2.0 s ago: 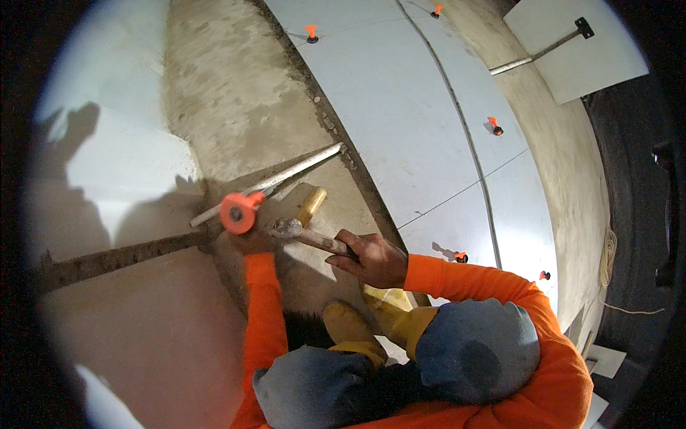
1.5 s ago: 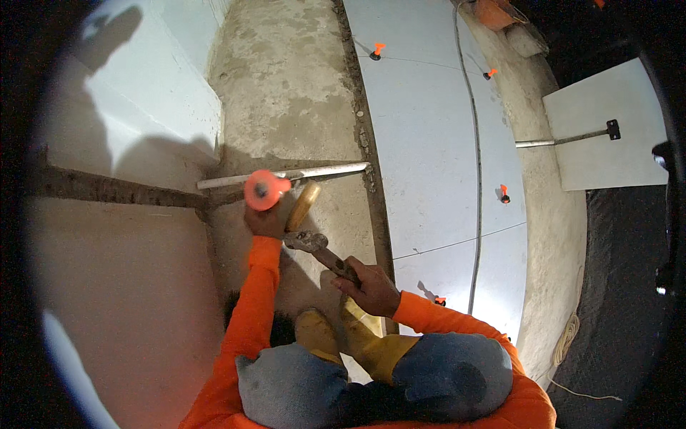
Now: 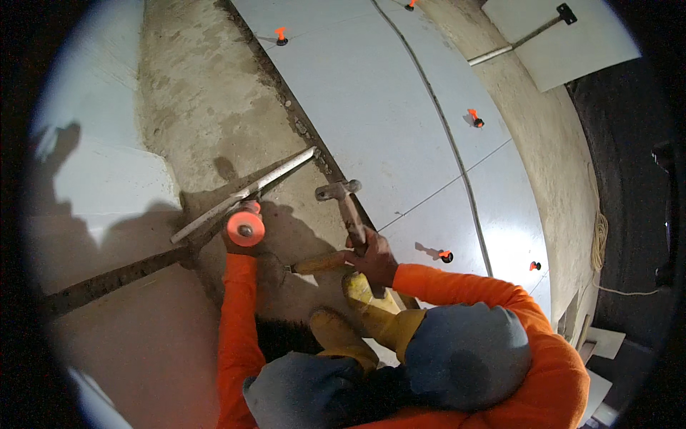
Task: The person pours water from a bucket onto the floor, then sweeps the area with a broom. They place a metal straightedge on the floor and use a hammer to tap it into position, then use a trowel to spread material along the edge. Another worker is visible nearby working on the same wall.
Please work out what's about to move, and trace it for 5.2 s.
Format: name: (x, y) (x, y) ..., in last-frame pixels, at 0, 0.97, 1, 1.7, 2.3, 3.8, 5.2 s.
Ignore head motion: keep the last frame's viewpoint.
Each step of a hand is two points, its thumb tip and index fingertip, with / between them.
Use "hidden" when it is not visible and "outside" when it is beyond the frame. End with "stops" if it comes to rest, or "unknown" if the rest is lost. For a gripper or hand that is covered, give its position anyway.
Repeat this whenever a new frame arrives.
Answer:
chisel with orange hand guard: (245, 227) (281, 156) (282, 157) (290, 159) (267, 190) (245, 175) (262, 181)
wooden-handled hammer: (350, 218) (312, 166) (312, 161) (449, 161) (344, 160) (361, 160) (332, 173)
left hand: (264, 212)/(264, 206) (293, 163)/(286, 150) (294, 163)/(286, 149) (290, 170)/(287, 161) (251, 182)/(262, 176) (260, 181)/(254, 170) (273, 175)/(269, 168)
right hand: (340, 251)/(353, 237) (324, 184)/(338, 163) (322, 183)/(335, 167) (390, 186)/(366, 176) (349, 187)/(365, 186) (368, 190)/(379, 188) (339, 198)/(350, 197)

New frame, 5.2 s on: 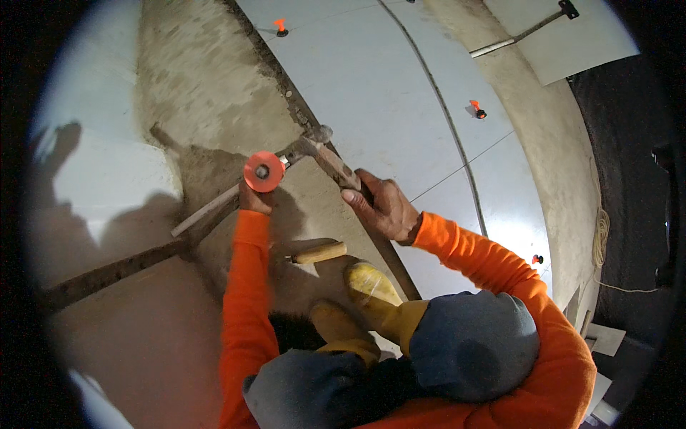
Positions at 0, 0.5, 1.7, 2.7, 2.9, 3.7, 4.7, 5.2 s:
chisel with orange hand guard: (264, 173) (277, 164) (262, 214) (227, 225) (214, 223) (211, 233) (217, 215) (210, 214)
wooden-handled hammer: (334, 166) (312, 170) (348, 175) (352, 181) (350, 179) (318, 183) (300, 173) (304, 171)
left hand: (274, 168)/(270, 161) (279, 161)/(277, 157) (262, 198)/(271, 197) (233, 198)/(236, 197) (224, 205)/(225, 203) (220, 221)/(218, 216) (232, 219)/(225, 212) (222, 214)/(218, 207)
right hand: (341, 192)/(352, 190) (327, 189)/(337, 173) (353, 201)/(365, 199) (360, 207)/(366, 199) (360, 207)/(362, 200) (329, 207)/(337, 201) (309, 199)/(320, 195) (312, 198)/(317, 179)

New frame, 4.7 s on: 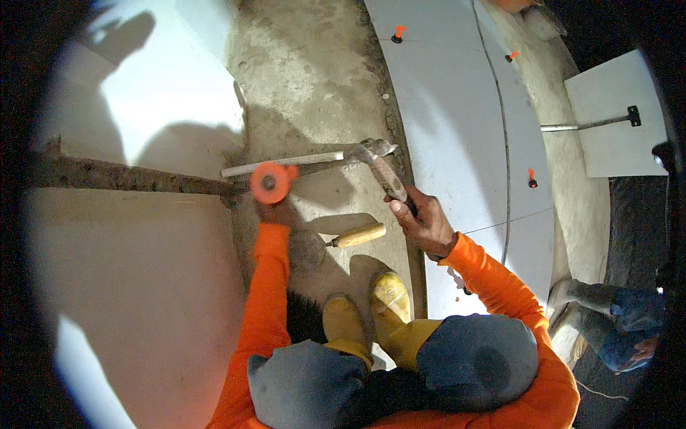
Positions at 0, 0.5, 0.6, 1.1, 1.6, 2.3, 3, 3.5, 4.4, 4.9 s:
chisel with orange hand guard: (271, 183) (264, 180) (285, 170) (295, 166) (284, 199) (280, 167) (275, 165) (279, 170) (285, 162) (300, 173)
wooden-handled hammer: (387, 177) (391, 177) (378, 167) (329, 155) (348, 165) (298, 121) (323, 112) (317, 132) (354, 152) (341, 180)
left hand: (284, 193)/(280, 184) (276, 185)/(274, 177) (289, 176)/(286, 169) (294, 173)/(294, 164) (287, 197)/(283, 185) (281, 172)/(280, 161) (277, 173)/(275, 161) (275, 172)/(276, 164) (287, 165)/(288, 157) (305, 163)/(302, 154)
right hand: (390, 204)/(394, 203) (394, 204)/(397, 189) (382, 191)/(386, 177) (340, 174)/(351, 155) (360, 195)/(372, 182) (328, 172)/(339, 148) (338, 157)/(354, 144) (335, 179)/(348, 155) (354, 189)/(363, 166) (352, 214)/(364, 193)

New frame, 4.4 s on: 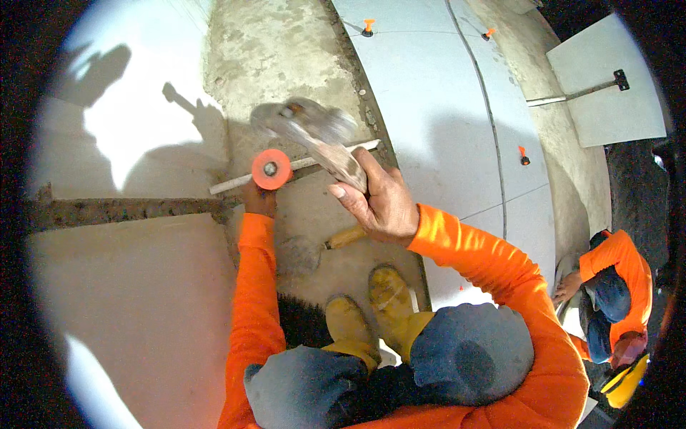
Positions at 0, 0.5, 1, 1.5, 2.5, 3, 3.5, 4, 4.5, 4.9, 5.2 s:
chisel with orange hand guard: (271, 171) (289, 179) (274, 185) (278, 175) (273, 186) (281, 181) (277, 187) (281, 184) (289, 190) (290, 206) (294, 194)
wooden-handled hammer: (330, 153) (331, 182) (360, 217) (369, 205) (356, 217) (371, 206) (363, 229) (349, 230) (378, 207) (375, 224) (367, 262)
left hand: (274, 174)/(273, 165) (292, 169)/(288, 161) (281, 182)/(279, 174) (281, 179)/(280, 171) (274, 184)/(277, 176) (288, 175)/(289, 171) (287, 173)/(287, 171) (289, 183)/(289, 179) (299, 186)/(303, 184) (294, 196)/(299, 187) (299, 193)/(299, 187)
right hand: (335, 191)/(342, 167) (339, 215)/(349, 193) (336, 238)/(341, 216) (327, 225)/(337, 206) (333, 233)/(341, 217) (344, 232)/(352, 216) (331, 255)/(336, 230) (329, 264)/(333, 236) (351, 232)/(358, 215) (343, 245)/(352, 229) (341, 258)/(341, 231)

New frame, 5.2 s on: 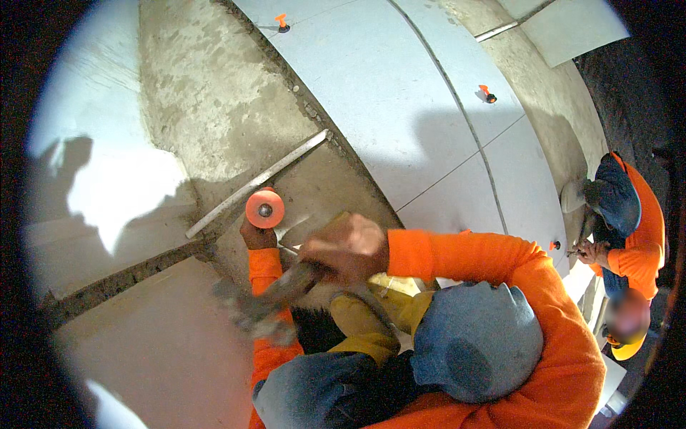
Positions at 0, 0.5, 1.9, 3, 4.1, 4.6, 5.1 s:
chisel with orange hand guard: (265, 210) (259, 205) (193, 315) (174, 413) (180, 406) stops
wooden-handled hammer: (284, 290) (334, 224) (327, 285) (342, 283) stops
trowel with yellow wooden handle: (303, 257) (303, 257) (303, 257) (270, 190) (246, 203) (238, 208) (238, 209)
left hand: (269, 208)/(268, 201) (261, 195)/(260, 196) (177, 290)/(173, 283) (180, 384)/(156, 387) (185, 373)/(159, 372) (188, 371)/(163, 373) (178, 374)/(175, 378)
right hand: (310, 267)/(301, 241) (339, 251)/(344, 235) (345, 291)/(335, 273) (309, 192)/(282, 189) (287, 196)/(262, 199) (270, 198)/(250, 203) (265, 207)/(247, 212)

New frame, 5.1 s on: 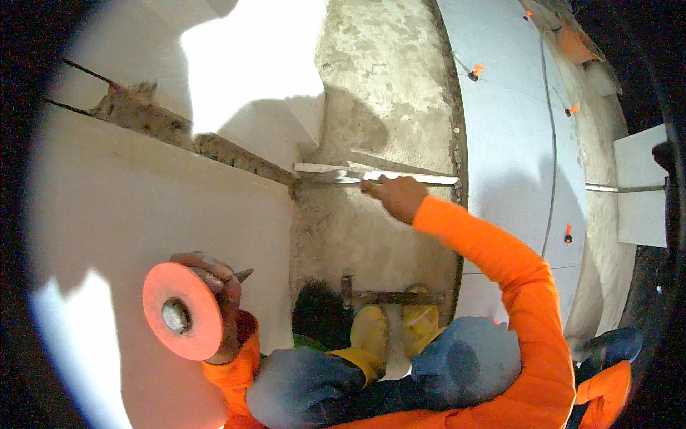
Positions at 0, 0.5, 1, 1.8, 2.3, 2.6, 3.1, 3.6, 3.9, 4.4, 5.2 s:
chisel with orange hand guard: (188, 309) (186, 301) (174, 302) (172, 294) (172, 296) (180, 293) (181, 289) (175, 287) (178, 286) (221, 261) (338, 172)
trowel with yellow wooden handle: (356, 180) (342, 181) (376, 184) (364, 182) (363, 180) (380, 183) (385, 186) (389, 184) (374, 184) (425, 203) (392, 271)
left hand: (217, 278)/(206, 279) (225, 274)/(198, 274) (216, 267)/(189, 265) (215, 266)/(189, 261) (212, 270)/(188, 265) (216, 265)/(194, 260) (219, 262)/(197, 256) (215, 258)/(196, 251) (217, 258)/(198, 250) (257, 245)/(246, 235) (343, 173)/(338, 165)
right hand: (378, 197)/(359, 189) (376, 197)/(352, 185) (411, 196)/(389, 185) (401, 198)/(376, 186) (407, 198)/(385, 184) (415, 203)/(395, 191) (421, 206)/(398, 193) (429, 205)/(405, 190) (408, 205)/(387, 191) (454, 224)/(436, 208) (419, 287)/(408, 268)

